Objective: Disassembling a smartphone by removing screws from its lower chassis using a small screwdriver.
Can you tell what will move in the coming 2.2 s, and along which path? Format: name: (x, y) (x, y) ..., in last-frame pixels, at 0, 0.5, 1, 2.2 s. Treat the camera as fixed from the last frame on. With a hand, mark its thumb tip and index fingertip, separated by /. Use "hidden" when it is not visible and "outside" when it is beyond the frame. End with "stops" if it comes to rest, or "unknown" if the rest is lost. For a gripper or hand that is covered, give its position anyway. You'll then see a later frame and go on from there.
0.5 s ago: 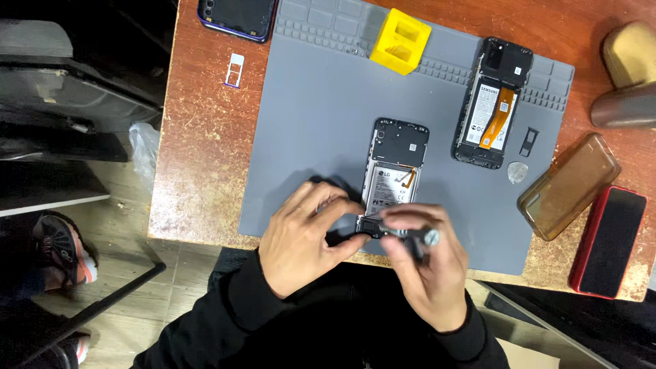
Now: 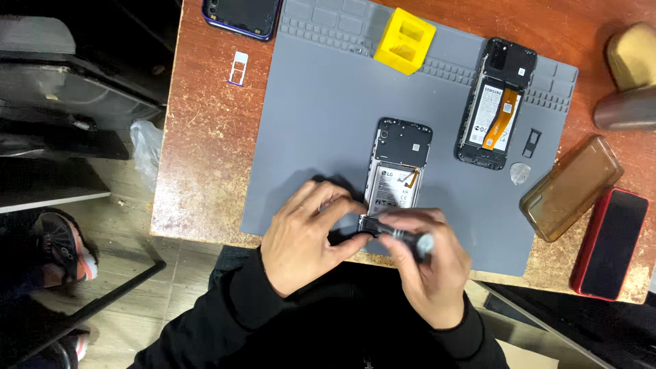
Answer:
small precision screwdriver: (400, 235) (435, 233) (546, 89) (455, 38)
left hand: (369, 229)/(361, 211) (373, 232)/(362, 212) (393, 153)/(389, 108) (406, 80)/(407, 21)
right hand: (376, 239)/(387, 227) (419, 235)/(427, 221) (524, 86)/(536, 84) (436, 40)/(447, 41)

